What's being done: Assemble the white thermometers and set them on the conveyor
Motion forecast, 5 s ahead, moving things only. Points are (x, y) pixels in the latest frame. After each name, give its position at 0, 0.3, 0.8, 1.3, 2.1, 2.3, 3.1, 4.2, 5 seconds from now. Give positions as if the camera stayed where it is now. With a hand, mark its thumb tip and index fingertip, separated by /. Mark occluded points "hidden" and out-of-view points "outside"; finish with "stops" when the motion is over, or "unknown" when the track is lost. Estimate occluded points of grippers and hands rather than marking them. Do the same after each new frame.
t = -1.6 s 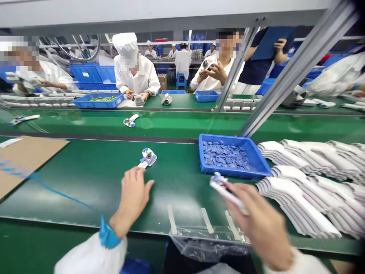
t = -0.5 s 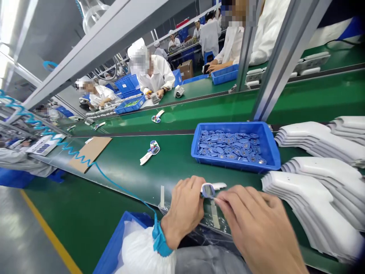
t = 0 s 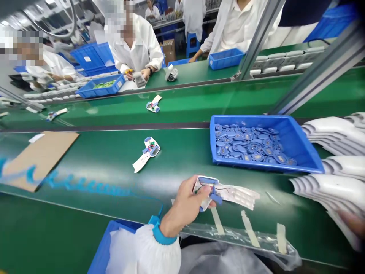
white thermometer body: (222, 193) (222, 194) (224, 201) (224, 204) (224, 190) (223, 185) (225, 187) (238, 189) (234, 212)
white thermometer body: (153, 104) (153, 104) (153, 104) (153, 104) (153, 104) (192, 98) (167, 160) stops
white plastic cover shell: (328, 189) (282, 197) (230, 206) hidden hidden hidden hidden hidden hidden
small blue cap: hidden hidden hidden hidden hidden hidden (223, 136) (255, 187) hidden
left hand: (216, 186)/(212, 186) (215, 185)/(218, 187) (225, 202)/(221, 195) (232, 209)/(235, 206) (180, 119)/(184, 119) (189, 111)/(193, 108) (213, 184)/(210, 180) (240, 200)/(231, 193) (219, 181)/(212, 202)

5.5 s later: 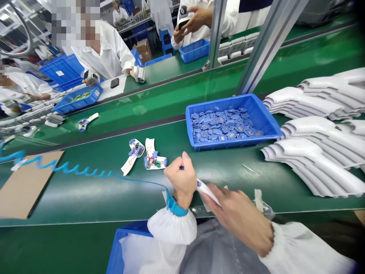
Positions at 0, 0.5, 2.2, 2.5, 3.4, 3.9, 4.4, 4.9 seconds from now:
white thermometer body: (202, 189) (219, 188) (224, 82) stops
white thermometer body: (87, 121) (87, 121) (110, 111) (104, 101) (212, 187) (214, 174) stops
white plastic cover shell: hidden hidden hidden hidden (301, 149) (301, 149) (258, 172) (216, 182)
left hand: (186, 151)/(189, 171) (241, 207)/(216, 187) (114, 115)/(110, 116) (109, 111)/(107, 114) (222, 187)/(218, 186) (208, 172)/(209, 173) (208, 166)/(215, 176) (217, 183)/(210, 176)
right hand: (203, 191)/(204, 190) (221, 195)/(210, 182) unknown

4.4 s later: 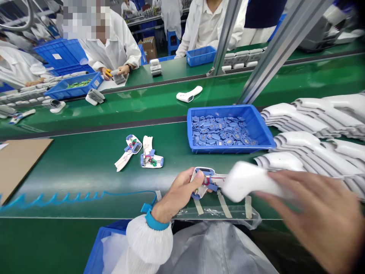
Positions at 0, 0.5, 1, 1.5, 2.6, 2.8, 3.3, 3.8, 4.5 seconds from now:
white thermometer body: (211, 181) (212, 181) (200, 189) (194, 189) (205, 184) (203, 183) (196, 177) (192, 166) (211, 175)
white plastic cover shell: (254, 181) (215, 187) hidden hidden hidden hidden hidden hidden hidden
small blue cap: hidden hidden hidden hidden hidden hidden (203, 124) (203, 152) hidden
left hand: (206, 171)/(211, 181) (214, 188)/(206, 180) (208, 194)/(205, 184) (207, 194)/(206, 184) (214, 186)/(207, 176) (212, 187)/(204, 181) (192, 185)/(190, 181) (198, 166)/(199, 162) (211, 180)/(209, 175)
right hand: (260, 192)/(267, 179) (219, 189)/(215, 175) (196, 163)/(208, 184) (190, 165)/(206, 185) (199, 157)/(205, 173) (199, 155)/(205, 172) (203, 130)/(202, 128) (207, 154)/(199, 153) (217, 176)/(210, 173)

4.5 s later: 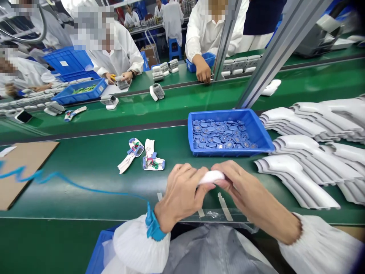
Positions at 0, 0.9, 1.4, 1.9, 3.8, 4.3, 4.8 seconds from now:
white thermometer body: (152, 158) (152, 158) (152, 158) (152, 158) (208, 183) (206, 184) (202, 182)
white thermometer body: (211, 177) (206, 195) (204, 195) (187, 104) stops
white plastic cover shell: (291, 165) (291, 165) (291, 165) hidden hidden (211, 189) hidden
left hand: (211, 182)/(209, 177) (181, 164)/(187, 181) (196, 173)/(188, 180) (134, 109)/(132, 115) (202, 178)/(203, 177) (206, 182)/(207, 178) (208, 192)/(209, 188)
right hand: (217, 178)/(210, 175) (204, 194)/(205, 208) (208, 199)/(206, 195) (213, 188)/(211, 180) unknown

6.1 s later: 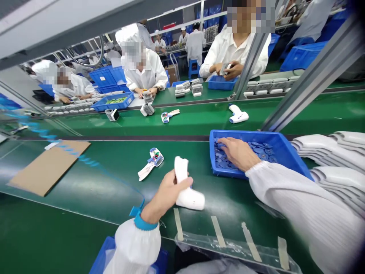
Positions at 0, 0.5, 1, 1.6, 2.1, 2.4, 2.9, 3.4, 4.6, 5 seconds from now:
white thermometer body: (186, 187) (182, 109) (191, 123) (233, 210) (246, 210) (256, 222) (257, 228) (253, 241) (231, 120) (231, 120)
white thermometer body: (169, 116) (180, 113) (189, 131) (186, 171) (186, 171) (186, 171) (186, 171) (186, 171) (181, 174) (204, 195)
small blue cap: (218, 143) (235, 162) (264, 193) (239, 205) (247, 207) hidden hidden hidden hidden hidden
left hand: (191, 177)/(189, 177) (185, 117)/(181, 114) (182, 138)/(181, 132) (233, 219)/(224, 216) (238, 213)/(238, 212) (246, 224)/(238, 221) (247, 223)/(237, 217) (231, 206)/(221, 220) (164, 123)/(162, 129) (208, 202)/(201, 196)

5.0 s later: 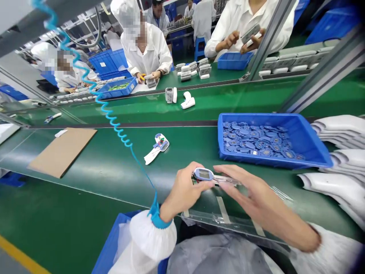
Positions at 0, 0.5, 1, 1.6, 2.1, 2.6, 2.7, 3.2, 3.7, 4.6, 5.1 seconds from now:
white thermometer body: (211, 177) (236, 185) (243, 187) (244, 190) (240, 191) (230, 199) (234, 197) (246, 203) (246, 210) (239, 197) (242, 192)
white plastic cover shell: (336, 186) (336, 186) (336, 186) (336, 186) (306, 201) (271, 219) (250, 210) (251, 209) (248, 215) hidden hidden
left hand: (215, 183)/(208, 177) (234, 189)/(229, 187) (241, 192)/(241, 185) (236, 188)/(233, 184) (240, 191)/(233, 187) (231, 190)/(234, 196) (238, 200)/(234, 196) (235, 208)/(232, 185) (242, 215)/(234, 196) (256, 214)/(238, 199) (251, 208)/(239, 198)
right hand: (219, 182)/(212, 170) (276, 195)/(276, 201) (277, 189)/(269, 185) (307, 198)/(315, 194) unknown

